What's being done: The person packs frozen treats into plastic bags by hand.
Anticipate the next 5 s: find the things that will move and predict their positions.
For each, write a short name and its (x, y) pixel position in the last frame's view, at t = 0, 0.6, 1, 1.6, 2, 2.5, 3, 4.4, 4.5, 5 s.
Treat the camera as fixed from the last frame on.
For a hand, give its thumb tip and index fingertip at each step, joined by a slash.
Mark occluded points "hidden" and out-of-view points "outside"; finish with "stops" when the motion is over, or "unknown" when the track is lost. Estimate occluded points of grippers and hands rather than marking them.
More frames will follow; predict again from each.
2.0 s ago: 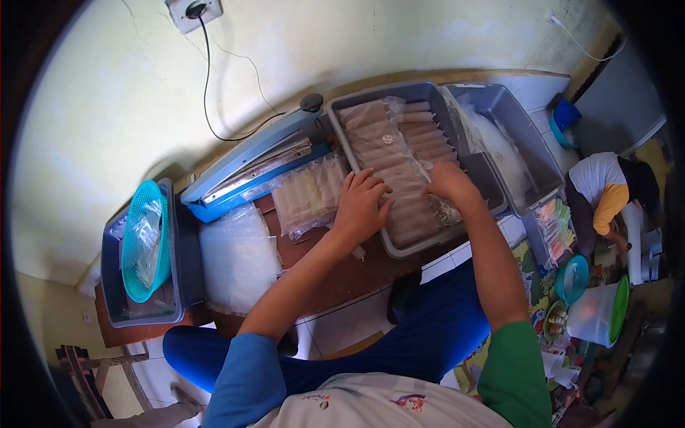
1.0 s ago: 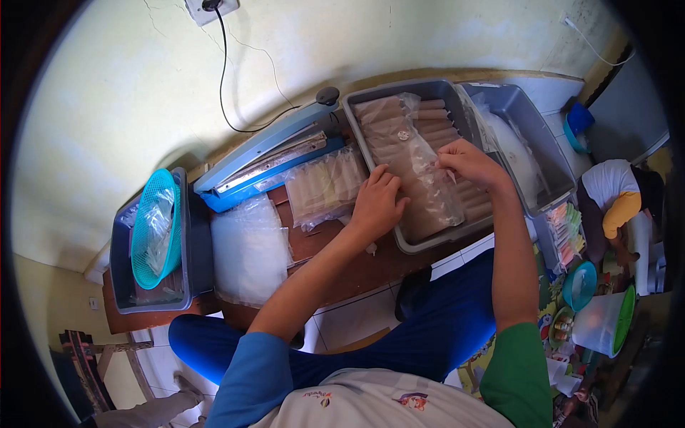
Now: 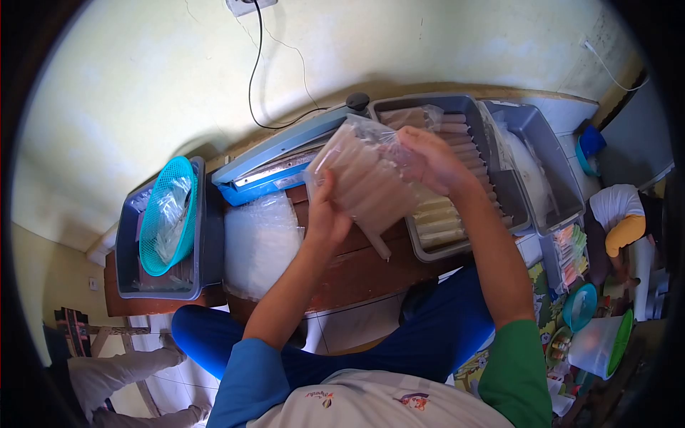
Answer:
filled bag of brown ice pops: (364, 177) (342, 183) (336, 186) (345, 182) stops
clear plastic bag: (263, 244) (263, 244) (263, 244) (263, 244) (263, 244) (263, 244) (263, 244) (263, 239) (265, 238) (279, 227)
left hand: (328, 169)/(345, 158) (311, 190)/(305, 180) (318, 197)/(303, 185) (331, 201)/(306, 177) (335, 214)/(328, 198) (322, 247)/(322, 237) (282, 285)/(280, 251) (287, 271)/(278, 241) (285, 268)/(276, 243) (290, 264)/(284, 241)
right hand: (405, 130)/(391, 138) (367, 164)/(372, 139) (363, 192)/(357, 166) (376, 186)/(371, 171) (369, 229)/(368, 225) (364, 237)/(360, 232) (306, 262)/(294, 244) (292, 221)/(290, 210) (289, 217)/(286, 206) (301, 207)/(294, 206)

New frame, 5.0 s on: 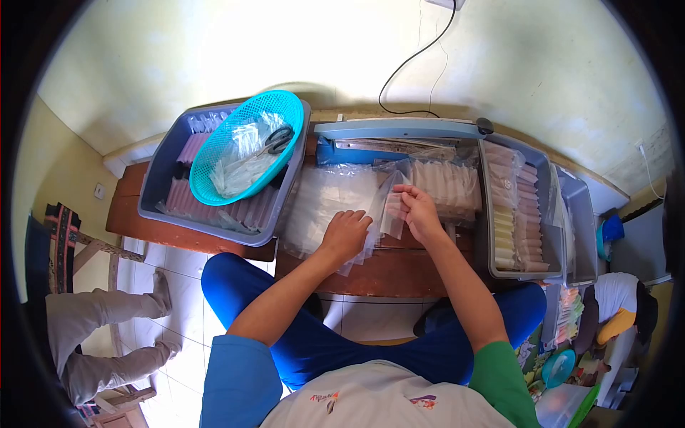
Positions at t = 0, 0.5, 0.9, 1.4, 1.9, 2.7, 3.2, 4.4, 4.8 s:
clear plastic bag: (369, 203) (384, 194) (362, 214) (361, 214) (372, 217) (372, 211) (364, 204) (376, 211) (362, 208)
brown ice pop: (451, 232) (451, 232) (451, 232) (451, 232) (451, 232) (451, 232) (451, 232) (393, 256) (370, 239)
left hand: (368, 242)/(370, 218) (369, 220)/(365, 213) (350, 234)/(354, 233) (355, 247)/(349, 244) (369, 249)/(357, 237) (372, 232)/(373, 230) (364, 225)/(365, 218) (366, 233)/(367, 225) (362, 231)/(364, 227)
right hand: (402, 193)/(394, 189) (413, 180)/(407, 174) (392, 214)/(389, 205) (395, 223)/(392, 216) (382, 254)/(382, 244) (365, 228)/(361, 205) (375, 228)/(366, 205) (398, 270)/(394, 264) (362, 252)/(361, 233)

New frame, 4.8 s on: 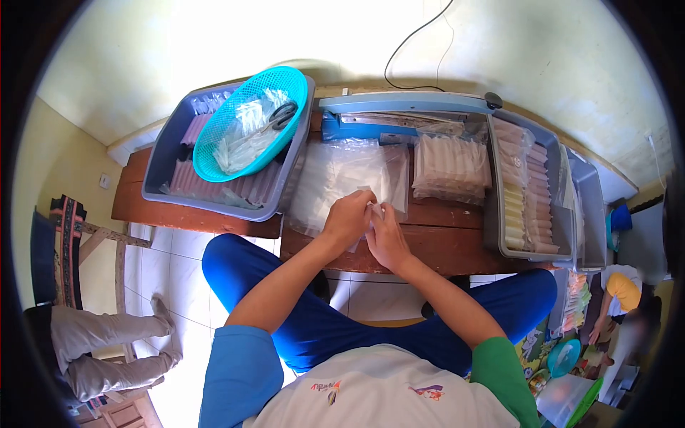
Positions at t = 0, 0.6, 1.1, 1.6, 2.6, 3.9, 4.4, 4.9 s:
brown ice pop: (377, 214) (358, 199) (342, 186) (336, 176) stops
left hand: (369, 205)/(371, 201) (379, 208)/(378, 205) (361, 202)/(362, 201) (352, 197)/(357, 194) (358, 206)/(359, 196) (516, 209)/(519, 202) (531, 216)/(536, 214) (517, 225)/(519, 220)
right hand: (369, 227)/(367, 208) (364, 228)/(365, 211) (351, 222)/(351, 209) (345, 204)/(344, 194) (363, 213)/(362, 193) (519, 204)/(519, 205) (542, 217)/(538, 214) (532, 223)/(532, 222)

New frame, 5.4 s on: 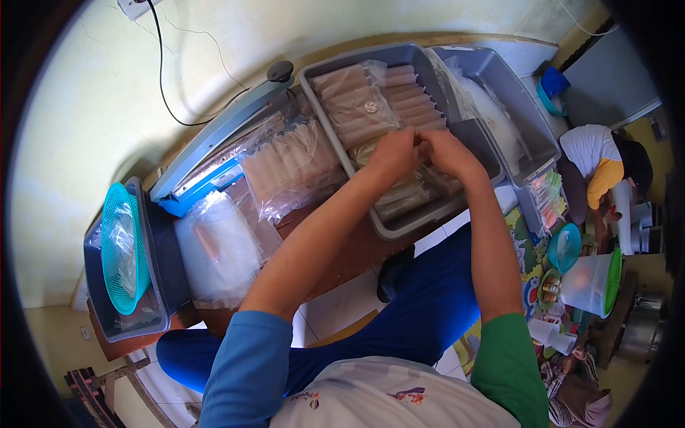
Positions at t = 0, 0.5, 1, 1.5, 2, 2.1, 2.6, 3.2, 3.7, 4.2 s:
brown ice pop: (422, 151) (400, 141) (309, 232) (271, 281) (269, 288) (270, 288) (271, 286) (262, 285) (235, 283) (219, 246)
left hand: (421, 149)/(414, 142) (389, 137)/(387, 131) (282, 235)/(282, 229) (243, 284)/(230, 271) (225, 284)/(224, 271) (223, 285)/(223, 272) (226, 274)/(225, 275) (217, 273)/(216, 273) (212, 269)/(208, 267) (220, 274)/(216, 274)
right hand: (419, 150)/(414, 144) (394, 153)/(397, 129) (326, 242)/(306, 225) (283, 289)/(278, 282) (288, 295)/(274, 291) (291, 296)/(276, 290) (293, 295)/(276, 288) (275, 300)/(258, 287) (247, 301)/(226, 279) (236, 268)/(228, 247)

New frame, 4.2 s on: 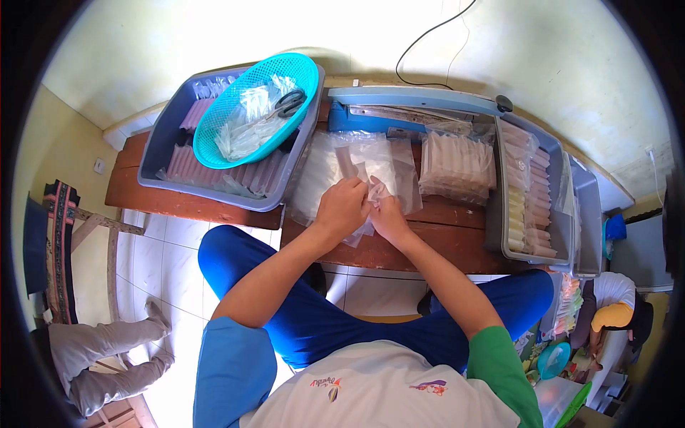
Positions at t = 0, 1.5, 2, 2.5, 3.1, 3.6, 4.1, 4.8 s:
brown ice pop: (363, 179) (350, 166) stops
brown ice pop: hidden hidden hidden hidden (536, 231) (542, 223) (524, 211) (408, 228)
left hand: (365, 200)/(362, 197) (368, 205)/(364, 201) (431, 204)/(426, 196) (530, 223)/(529, 217) (525, 236)/(527, 228) (529, 232)/(533, 218) (513, 215)/(512, 200) (377, 219)/(379, 189)
right hand: (365, 206)/(367, 185) (365, 208)/(363, 179) (456, 218)/(457, 216) (539, 227)/(539, 224) (544, 233)/(539, 227) (546, 228)/(543, 217) (533, 222)/(535, 211) (420, 247)/(421, 242)

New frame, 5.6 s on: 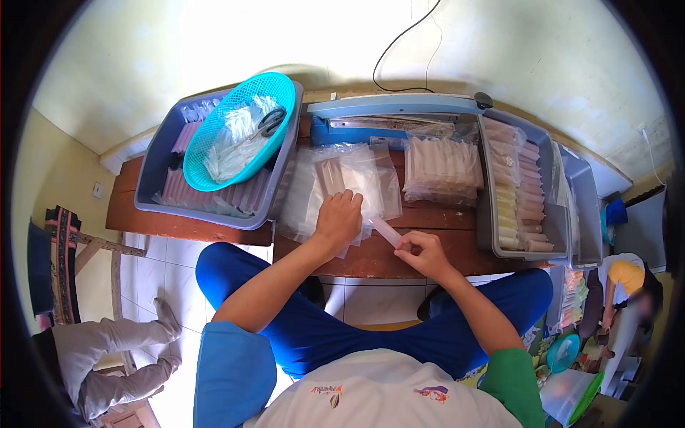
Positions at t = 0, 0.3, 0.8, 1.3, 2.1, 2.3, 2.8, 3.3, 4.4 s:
clear plastic bag: (359, 185) (359, 185) (357, 184) (357, 183) (358, 184) (358, 187) (358, 190) (363, 198) (363, 198)
brown ice pop: (389, 233) (370, 223) (351, 182) (347, 174) (349, 184) stops
left hand: (358, 211)/(355, 206) (356, 204)/(353, 202) (357, 203)/(352, 201) (356, 207)/(357, 201) (351, 213)/(356, 201) (350, 214)/(356, 202) (340, 225)/(350, 210) (409, 238)/(400, 221) (522, 248)/(528, 233)
right hand: (397, 253)/(398, 248) (370, 241)/(371, 235) (361, 211)/(358, 198) (359, 202)/(359, 191) (365, 216)/(365, 197) (383, 225)/(386, 215) (402, 215)/(405, 215) (426, 240)/(431, 229) (538, 246)/(531, 235)

